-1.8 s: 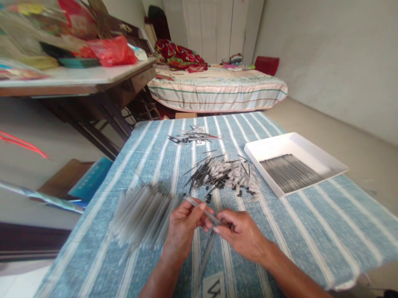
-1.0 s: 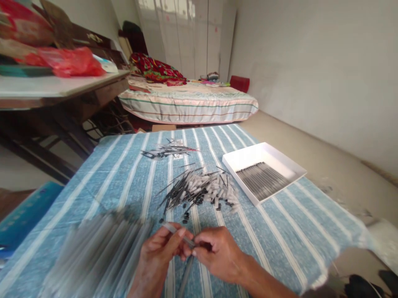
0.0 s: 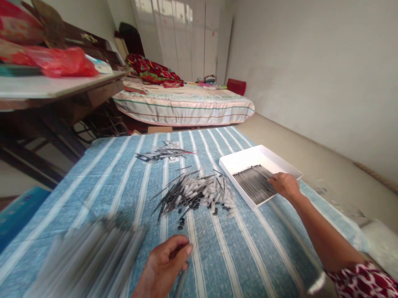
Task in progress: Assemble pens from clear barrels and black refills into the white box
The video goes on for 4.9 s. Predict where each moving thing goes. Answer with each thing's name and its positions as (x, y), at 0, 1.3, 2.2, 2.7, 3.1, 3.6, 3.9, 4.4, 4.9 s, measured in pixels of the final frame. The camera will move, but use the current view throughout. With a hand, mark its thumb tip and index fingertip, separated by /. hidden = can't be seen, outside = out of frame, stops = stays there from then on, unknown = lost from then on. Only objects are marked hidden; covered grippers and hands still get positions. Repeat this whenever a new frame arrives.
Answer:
clear pen barrel: hidden hidden hidden hidden hidden (162, 259) (162, 265) (161, 269) (165, 267)
left hand: (193, 247)/(192, 249) (190, 249)/(191, 256) (162, 241)/(162, 244) (128, 252)/(132, 250) (134, 258)/(134, 264) (165, 236)/(167, 241) (170, 238)/(172, 243) (175, 240)/(174, 248) (178, 241)/(177, 247)

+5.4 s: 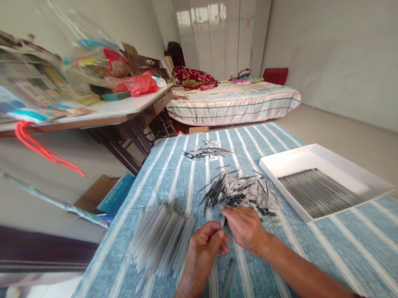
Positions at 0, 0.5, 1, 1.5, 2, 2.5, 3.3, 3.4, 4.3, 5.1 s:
clear pen barrel: (218, 239) (214, 236) (211, 236) (208, 255) (212, 251) (216, 247) (219, 249) (219, 249) (218, 245) (221, 242)
black pen refill: (225, 208) (215, 204) hidden hidden hidden hidden hidden hidden hidden hidden
small black pen plug: hidden hidden hidden (226, 217) (225, 223) (228, 222) (229, 228) (229, 228) hidden hidden
left hand: (225, 231)/(225, 234) (220, 229)/(221, 228) (211, 226)/(213, 222) (214, 232)/(216, 216) (220, 235)/(223, 220) (224, 237)/(228, 224) (229, 240)/(230, 229) (229, 240)/(230, 230) (230, 244)/(232, 239) (228, 242)/(230, 237)
right hand: (228, 221)/(220, 215) (228, 224)/(219, 210) (239, 208)/(237, 211) (230, 219)/(230, 222) (229, 222)/(230, 220) (232, 223)/(229, 221) (231, 229)/(229, 228) (231, 229)/(229, 229) (228, 231)/(237, 238) (226, 225)/(236, 234)

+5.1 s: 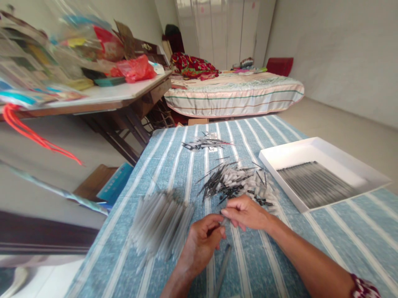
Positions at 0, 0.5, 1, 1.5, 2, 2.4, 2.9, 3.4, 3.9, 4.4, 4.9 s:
clear pen barrel: (218, 229) (217, 228) (218, 228) (220, 222) (214, 220) (202, 230) (195, 217) (199, 218) (195, 215) stops
small black pen plug: hidden hidden hidden hidden (222, 208) (207, 202) (188, 194) (184, 197) (174, 201) (168, 204) (172, 209)
translucent pen cap: hidden hidden hidden hidden hidden hidden hidden (243, 188) (237, 207) (228, 223) (219, 219)
left hand: (224, 229)/(226, 225) (224, 229)/(226, 224) (225, 228)/(225, 225) (222, 225)/(227, 228) (219, 223)/(216, 230) (208, 213)/(204, 219) (199, 208)/(194, 211) (201, 209)/(199, 208) (194, 208)/(194, 209) (190, 209)/(190, 210) (196, 210)/(194, 211)
right hand: (223, 213)/(233, 222) (223, 215)/(229, 220) (223, 213)/(231, 222) (222, 207)/(234, 218) (227, 200)/(237, 211) (244, 184)/(247, 188) (246, 190)/(245, 193) (246, 193)/(246, 196) (233, 209)/(231, 211) (222, 226)/(222, 229) (219, 219)/(219, 226)

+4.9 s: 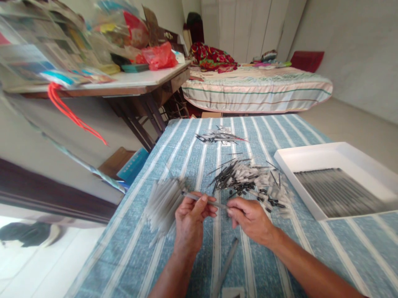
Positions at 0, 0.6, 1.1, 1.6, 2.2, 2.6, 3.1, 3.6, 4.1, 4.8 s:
clear pen barrel: (208, 202) (208, 197) (318, 161) (303, 180) (305, 185) hidden hidden hidden hidden hidden
clear pen barrel: (226, 265) (226, 265) (226, 265) (226, 265) (226, 265) (226, 265) (227, 252) (224, 235) (215, 235) (217, 225)
small black pen plug: (185, 194) (190, 187) (300, 145) (291, 165) hidden hidden hidden hidden hidden hidden
right hand: (229, 210)/(228, 217) (222, 209)/(224, 211) (326, 170)/(322, 175) (311, 185)/(311, 193) (313, 193)/(319, 206) (295, 195)/(295, 204) (262, 194)/(263, 198) (243, 202)/(245, 208) (235, 203)/(234, 206) (232, 205)/(234, 211)

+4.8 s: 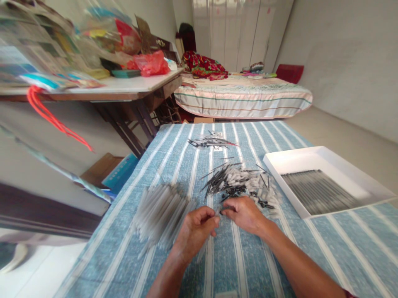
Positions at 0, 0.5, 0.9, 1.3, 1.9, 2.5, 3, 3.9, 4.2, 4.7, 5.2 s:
clear pen barrel: (210, 229) (207, 230) (209, 231) (209, 232) (207, 234) (205, 225) (197, 224) (213, 229) (212, 229) stops
black pen refill: hidden hidden hidden hidden (220, 199) (214, 192) hidden hidden hidden hidden hidden
small black pen plug: hidden hidden hidden hidden hidden hidden (224, 214) (225, 205) (225, 204) (224, 206) (223, 208)
left hand: (218, 218)/(218, 225) (217, 218)/(216, 225) (216, 219)/(215, 226) (216, 220)/(216, 227) (219, 219)/(219, 225) (212, 215)/(214, 217) (204, 215)/(206, 212) (225, 223)/(225, 226) (224, 222)/(225, 226) (224, 220)/(224, 226) (223, 221)/(221, 225)
right hand: (225, 210)/(227, 215) (230, 206)/(226, 202) (228, 204)/(226, 206) (228, 206)/(226, 210) (223, 209)/(216, 205) (231, 208)/(221, 196) (230, 217)/(229, 221) (228, 206)/(222, 204) (228, 206)/(223, 205) (226, 207)/(221, 206) (228, 209)/(223, 211)

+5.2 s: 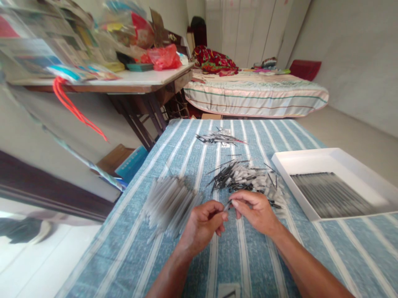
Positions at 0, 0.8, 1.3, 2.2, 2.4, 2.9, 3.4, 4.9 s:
clear pen barrel: (220, 217) (220, 221) (222, 222) (221, 221) (222, 221) (223, 220) (222, 219) (213, 209)
left hand: (229, 214)/(227, 218) (229, 219)/(227, 222) (228, 223)/(227, 225) (229, 222)/(226, 224) (228, 222)/(226, 224) (229, 223)/(227, 225) (228, 222)/(224, 225) (220, 209)/(216, 217)
right hand: (234, 203)/(230, 204) (233, 211)/(232, 211) (230, 207)/(241, 223) (229, 212)/(234, 216) (229, 211)/(234, 218) (231, 206)/(240, 220) (230, 210)/(237, 219) (247, 198)/(245, 199)

